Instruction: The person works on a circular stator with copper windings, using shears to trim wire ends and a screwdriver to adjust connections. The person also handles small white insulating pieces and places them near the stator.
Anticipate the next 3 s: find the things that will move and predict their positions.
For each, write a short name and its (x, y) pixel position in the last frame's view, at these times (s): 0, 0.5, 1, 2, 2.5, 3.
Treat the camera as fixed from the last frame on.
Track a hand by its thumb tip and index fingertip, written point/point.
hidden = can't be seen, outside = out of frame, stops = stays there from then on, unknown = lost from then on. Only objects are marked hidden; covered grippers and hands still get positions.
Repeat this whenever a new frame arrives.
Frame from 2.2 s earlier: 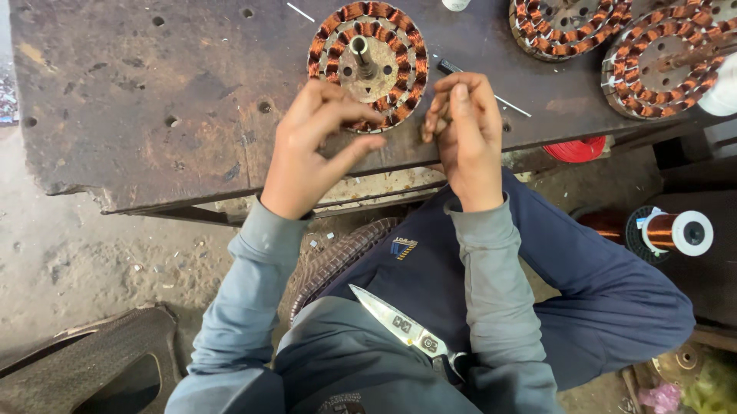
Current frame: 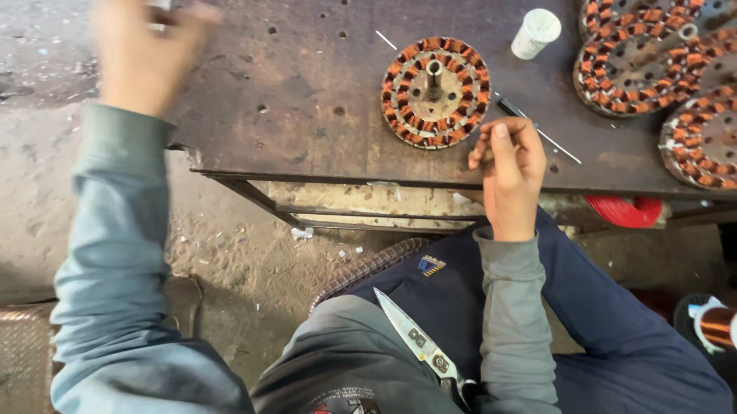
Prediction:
left hand: (217, 19)/outside (323, 47)/(326, 12) (132, 106)/(109, 81) (379, 127)/(370, 82) (457, 80)/(433, 89) (454, 84)/(436, 87)
right hand: (503, 128)/(493, 132) (517, 129)/(506, 130) (512, 133)/(502, 136) (511, 140)/(499, 142) (482, 146)/(489, 136) (461, 142)/(482, 123)

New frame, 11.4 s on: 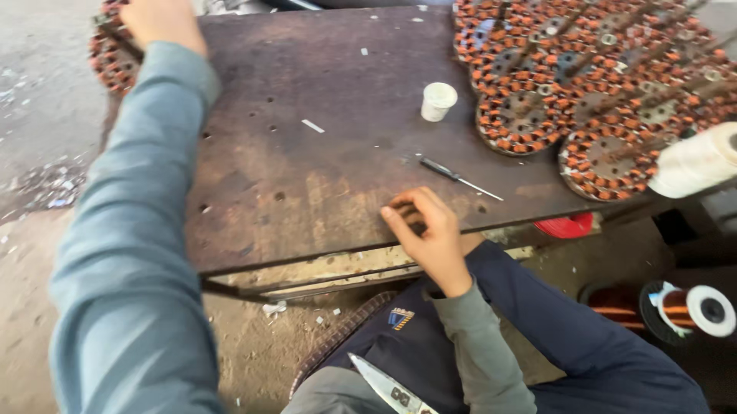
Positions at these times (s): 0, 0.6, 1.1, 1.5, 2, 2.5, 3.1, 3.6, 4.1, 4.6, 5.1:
copper-wound stator with shaft: (608, 160) (608, 160) (608, 160) (608, 160) (608, 160) (608, 160) (592, 178) (434, 201) (362, 194) (368, 199) (370, 196)
right hand: (388, 212)/(394, 206) (388, 214)/(397, 208) (392, 213)/(395, 205) (397, 219)/(398, 213) (537, 201)/(527, 211) (618, 210)/(633, 212) (628, 153)/(640, 169) (470, 175)/(477, 173) (370, 186)/(368, 170) (366, 195)/(367, 173) (397, 177)/(397, 158)

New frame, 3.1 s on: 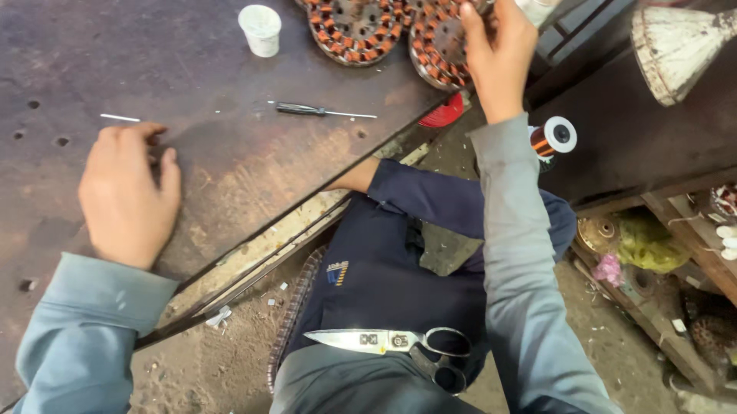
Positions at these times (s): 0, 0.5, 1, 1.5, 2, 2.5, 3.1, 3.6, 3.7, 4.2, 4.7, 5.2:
copper-wound stator with shaft: (447, 44) (295, 148) (211, 176) (222, 178) (218, 175) (237, 166) (449, 58) (448, 27) stops
copper-wound stator with shaft: (355, 21) (355, 21) (355, 21) (355, 21) (355, 21) (355, 21) (355, 21) (355, 21) (355, 21) (380, 17) (290, 99) (181, 168)
left hand: (167, 159)/(157, 143) (158, 160)/(144, 145) (189, 163)/(182, 153) (190, 162)/(184, 152) (211, 179)/(207, 160) (203, 168)/(197, 148) (203, 159)/(208, 142) (312, 105)/(301, 66) (361, 45)/outside (378, 4)/outside (289, 75)/(257, 52) (192, 144)/(165, 122)
right hand: (467, 2)/(483, 15) (322, 100)/(331, 93) (220, 164)/(207, 146) (223, 176)/(208, 151) (243, 140)/(227, 117) (225, 159)/(223, 144) (478, 29)/(481, 40) (487, 29)/(530, 4) (490, 40)/(507, 31) (389, 81)/(388, 75) (382, 79)/(379, 83) (379, 75)/(377, 85)

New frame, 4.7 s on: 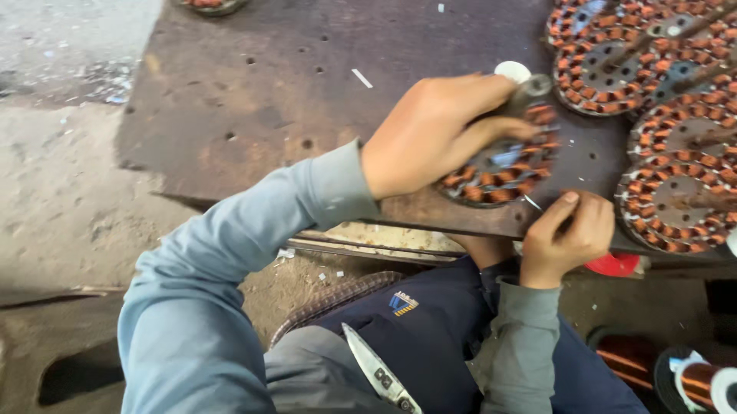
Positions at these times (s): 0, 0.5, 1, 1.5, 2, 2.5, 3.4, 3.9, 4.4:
copper-wound stator with shaft: (501, 152) (383, 136) (361, 131) (370, 140) (369, 135) (364, 138) (373, 132) (367, 142) (342, 131)
left hand: (516, 136)/(509, 104) (402, 126)/(400, 100) (351, 76)/(330, 45) (358, 137)/(345, 95) (341, 114)/(330, 76) (369, 117)/(361, 92) (349, 168)/(324, 133) (384, 101)/(388, 97) (392, 40)/(400, 49)
right hand: (576, 196)/(569, 196) (576, 191)/(565, 196) (572, 191)/(562, 197) (572, 190)/(564, 196) (571, 189)/(563, 192) (570, 190)/(564, 192) (566, 183)/(566, 190) (536, 210)/(544, 204) (441, 198)/(451, 182)

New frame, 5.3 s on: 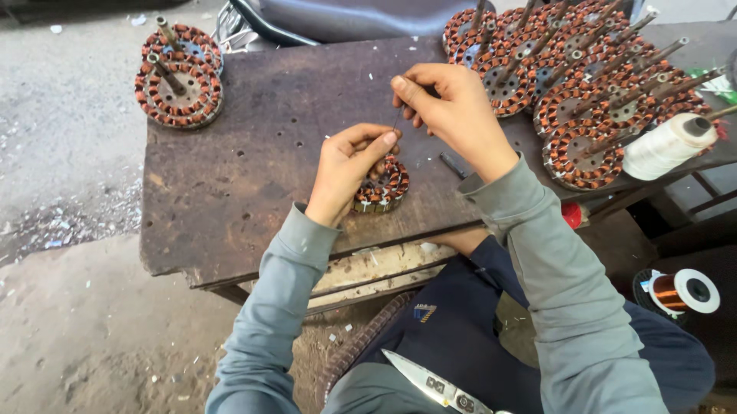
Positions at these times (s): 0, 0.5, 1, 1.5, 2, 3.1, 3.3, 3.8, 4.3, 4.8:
copper-wound stator with shaft: (379, 182) (366, 183) (367, 183) (377, 174) (379, 177) (376, 179) (375, 178) (373, 178) stops
large steel shears: (448, 393) (448, 393) (448, 393) (448, 393) (457, 400) (432, 109) (426, 107) (430, 108) (472, 160) (448, 381)
left hand: (389, 139)/(397, 136) (398, 142)/(405, 137) (379, 119)/(383, 114) (386, 113)/(392, 109) (391, 116)/(398, 109) (385, 126)/(391, 116) (382, 124)/(387, 117) (380, 127)/(388, 124) (370, 110)/(377, 106) (357, 201)/(347, 184)
right hand: (395, 82)/(398, 106) (424, 86)/(420, 100) (463, 287)/(460, 262) (457, 312)/(455, 288) outside (486, 214)/(511, 157) (489, 214)/(514, 155) (505, 196)/(528, 161) (520, 251)/(546, 237) outside

